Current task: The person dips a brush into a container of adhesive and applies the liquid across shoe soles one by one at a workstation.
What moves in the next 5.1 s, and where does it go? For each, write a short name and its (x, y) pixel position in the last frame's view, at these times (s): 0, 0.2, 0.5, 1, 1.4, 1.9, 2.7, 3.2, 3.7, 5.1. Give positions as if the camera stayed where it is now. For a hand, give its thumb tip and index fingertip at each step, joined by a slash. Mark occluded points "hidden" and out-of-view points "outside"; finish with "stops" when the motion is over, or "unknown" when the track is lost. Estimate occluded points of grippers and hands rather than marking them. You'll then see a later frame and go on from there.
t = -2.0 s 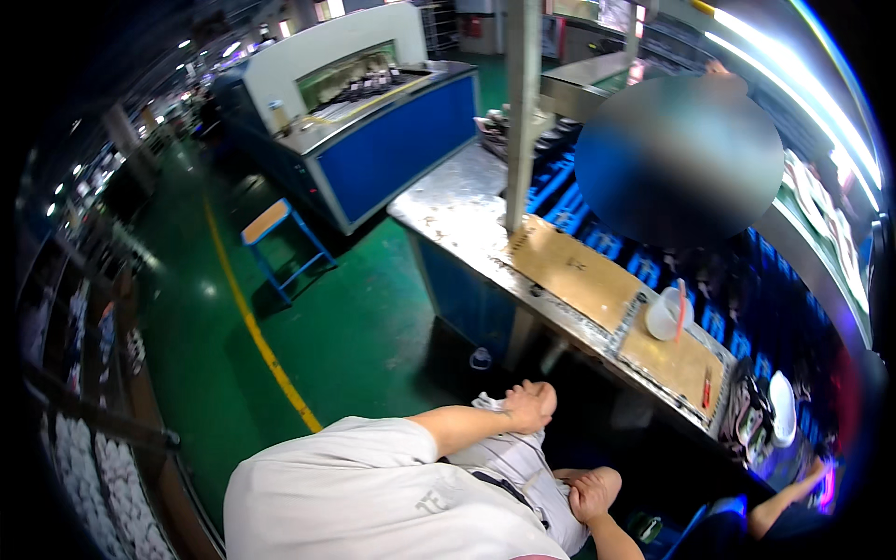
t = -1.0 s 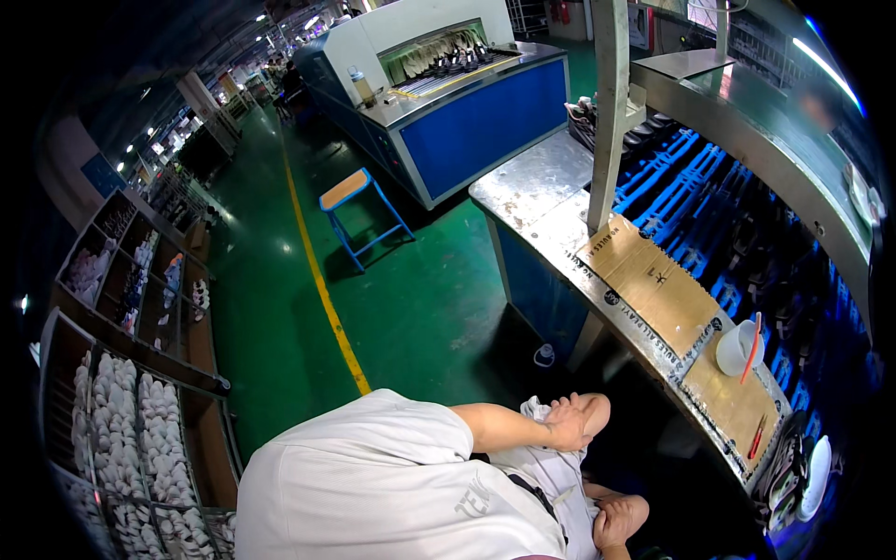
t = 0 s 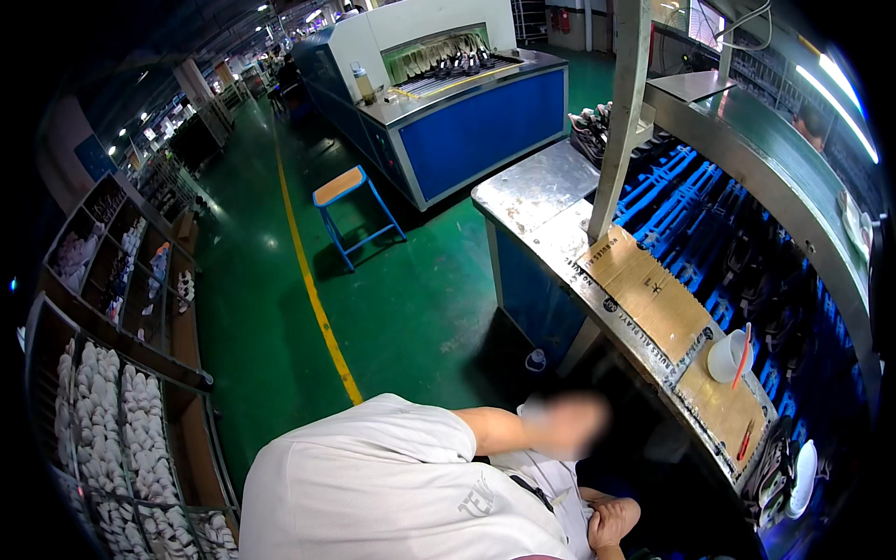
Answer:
left hand: (583, 440)/(589, 401) (582, 439)/(588, 400) (582, 440)/(589, 401) (571, 436)/(567, 396) (577, 439)/(586, 398) (574, 432)/(581, 396) (572, 425)/(580, 388) (575, 418)/(584, 383) (574, 418)/(582, 385) (581, 433)/(586, 398)
right hand: (595, 515)/(595, 511) (595, 515)/(595, 510) (596, 515)/(595, 511) (589, 511)/(590, 505) (587, 511)/(588, 506) (587, 510)/(588, 504) (585, 503)/(585, 497) (587, 497)/(586, 497) (591, 496)/(588, 495) (599, 509)/(603, 501)

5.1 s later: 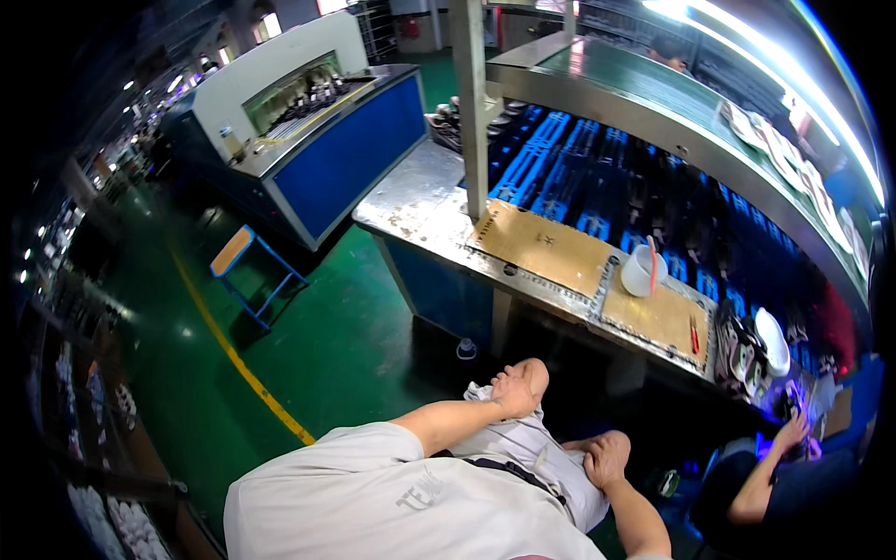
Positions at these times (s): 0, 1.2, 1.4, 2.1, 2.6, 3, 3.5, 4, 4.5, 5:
left hand: (536, 396)/(526, 362) (548, 447)/(535, 442) (549, 445)/(537, 441) (550, 449)/(537, 446) (550, 450)/(536, 446) (543, 449)/(531, 442) (533, 440)/(530, 438) (508, 489)/(499, 487) (563, 408)/(559, 406) (545, 366)/(550, 366)
right hand: (588, 455)/(587, 448) (548, 441)/(549, 439) (549, 439)/(550, 436) (555, 438)/(557, 436) (554, 440)/(555, 438) (544, 441)/(545, 439) (538, 443)/(538, 445) (548, 444)/(543, 442) (577, 402)/(575, 400) (589, 392)/(587, 387)

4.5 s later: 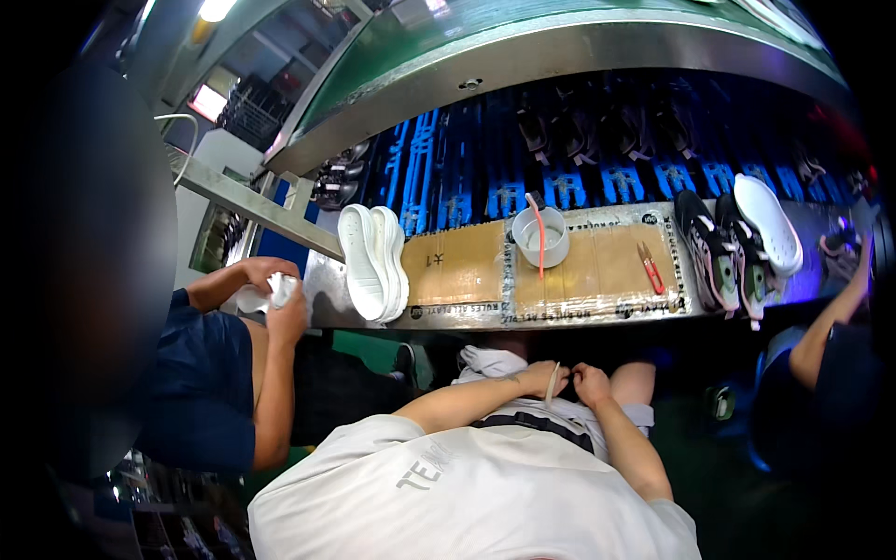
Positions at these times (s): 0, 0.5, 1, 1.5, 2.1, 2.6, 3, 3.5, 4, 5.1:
orange-handled brush: (540, 230) (540, 230) (540, 230) (539, 228) (554, 228) (550, 228) (514, 266) (520, 292) (513, 293) (492, 295)
white and pink shoe sole: (270, 293) (270, 293) (270, 293) (419, 269) (469, 318) (450, 294) (443, 277) (404, 247) (398, 306) (463, 287)
left hand: (563, 388)/(561, 384) (501, 379)/(512, 371) (415, 304)/(402, 290) (394, 281)/(394, 281) (429, 322)/(479, 316) (424, 338)/(471, 293) (431, 329)/(473, 280) (420, 307)/(438, 246) (462, 309)/(415, 238) (477, 275)/(447, 239)
right hand: (576, 373)/(575, 371) (574, 369)/(572, 363) (590, 312)/(594, 278) (542, 248)/(536, 229) (548, 229)/(553, 228) (562, 237)/(558, 223) (535, 271)/(526, 259) (536, 297)/(529, 289) (531, 291)/(522, 292) (526, 281)/(496, 288)

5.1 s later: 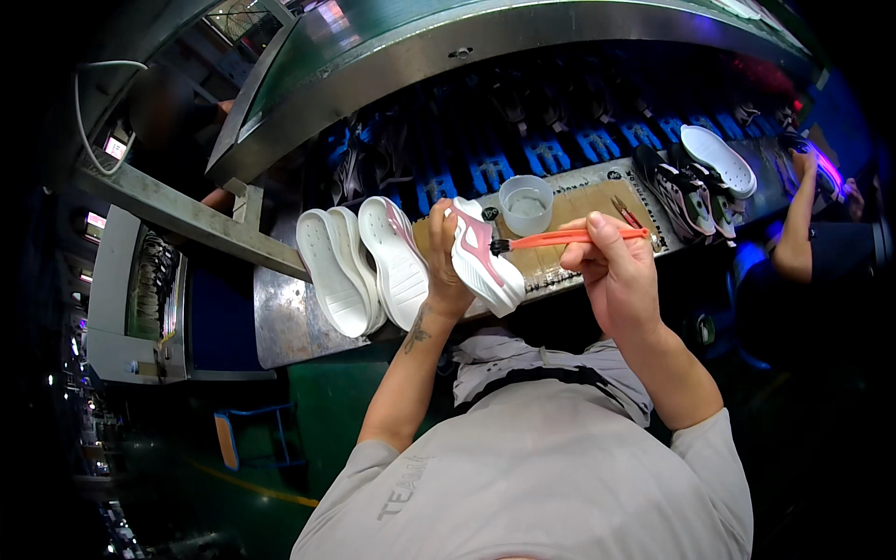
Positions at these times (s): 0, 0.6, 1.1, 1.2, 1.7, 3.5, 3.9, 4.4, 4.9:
orange-handled brush: (566, 238) (630, 219) (608, 250) (607, 252) (566, 208) (543, 262) (542, 274) (527, 251) (629, 225)
white and pink shoe sole: (482, 256) (480, 171) outside stops
white and pink shoe sole: (333, 272) (333, 272) (333, 272) (333, 272) (332, 278) (424, 232) (394, 229) (434, 230) (413, 136)
left hand: (484, 245)/(458, 209) (396, 167)/(514, 169) (364, 61)/(380, 51) (344, 149)/(336, 136) (322, 283)/(314, 282) (400, 253)/(413, 198) (452, 286)/(408, 211) (457, 282)/(436, 226) (345, 122)/(421, 86)
right hand: (596, 219)/(563, 233) (653, 228)/(633, 220) (629, 255)/(613, 247) (626, 255)/(609, 248) (580, 206)/(572, 204) (564, 261)/(549, 262) (557, 262)/(543, 274) (561, 233)/(533, 244) (654, 226)/(632, 219)

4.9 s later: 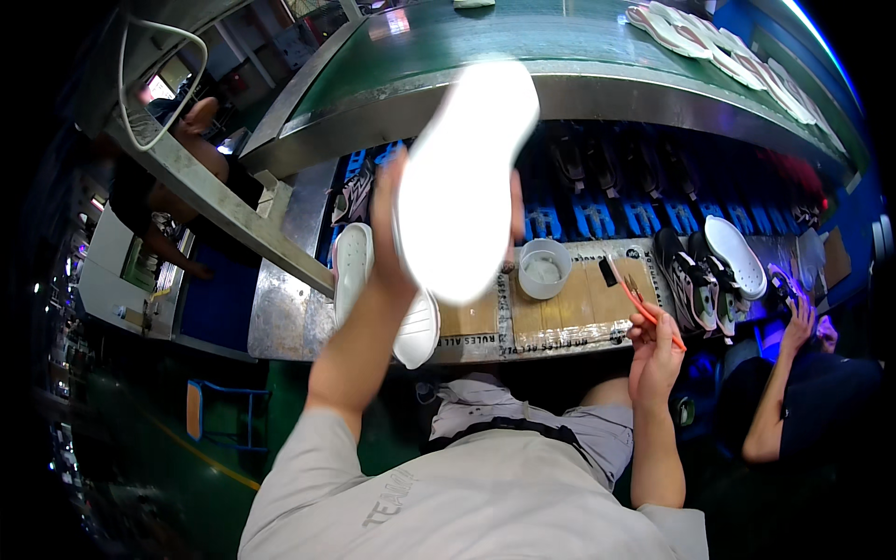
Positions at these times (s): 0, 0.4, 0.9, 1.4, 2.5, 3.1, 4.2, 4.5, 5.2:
orange-handled brush: (643, 308) (604, 319) (571, 276) (566, 251) (573, 303) (541, 309) (532, 321) (601, 293) (612, 326)
white and pink shoe sole: (465, 182) (404, 29) stops
white and pink shoe sole: (351, 266) (351, 266) (353, 291) (351, 291) (455, 369) (466, 332) (447, 281) (477, 313) (369, 28)
left hand: (403, 152)/(487, 135) (371, 110)/(386, 94) (347, 291)/(332, 282) (329, 295)/(325, 285) (429, 332)/(488, 342) (433, 309)/(474, 295) (458, 319)/(436, 253) (455, 321)/(474, 303) (329, 59)/(337, 56)
right hand: (665, 314)/(646, 302) (628, 322)/(610, 315) (582, 274)/(576, 272) (567, 251)/(568, 251) (593, 300)/(575, 299) (557, 310)/(545, 307) (563, 303)/(532, 316) (630, 293)/(607, 289) (637, 329)/(617, 326)

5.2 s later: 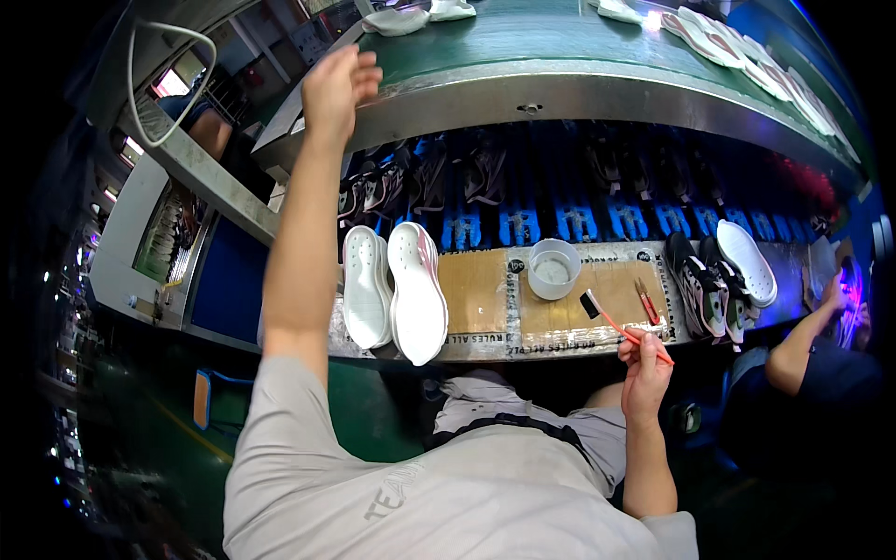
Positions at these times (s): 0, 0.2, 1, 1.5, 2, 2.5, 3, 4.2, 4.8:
orange-handled brush: (624, 330) (618, 324) (591, 260) (571, 302) (552, 332) (555, 334) (529, 390) (623, 324) (594, 330)
white and pink shoe sole: (416, 293) (416, 293) (435, 304) (478, 322) (439, 297) (427, 328) (459, 319) (434, 3) hidden
left hand: (349, 52)/(358, 50) (385, 207)/(374, 204) (417, 309)/(432, 295) (448, 321)/(498, 315) (446, 337)/(473, 283) (493, 343)/(463, 270) (497, 304)/(486, 261) (400, 14)/(451, 3) (375, 270)/(356, 263)
right hand: (650, 335)/(630, 331) (637, 323)/(619, 322) (598, 259)/(595, 256) (581, 303)/(569, 299) (565, 337)/(558, 328) (572, 328)/(558, 332) (544, 386)/(526, 386) (652, 330)/(629, 322) (618, 331)/(598, 326)

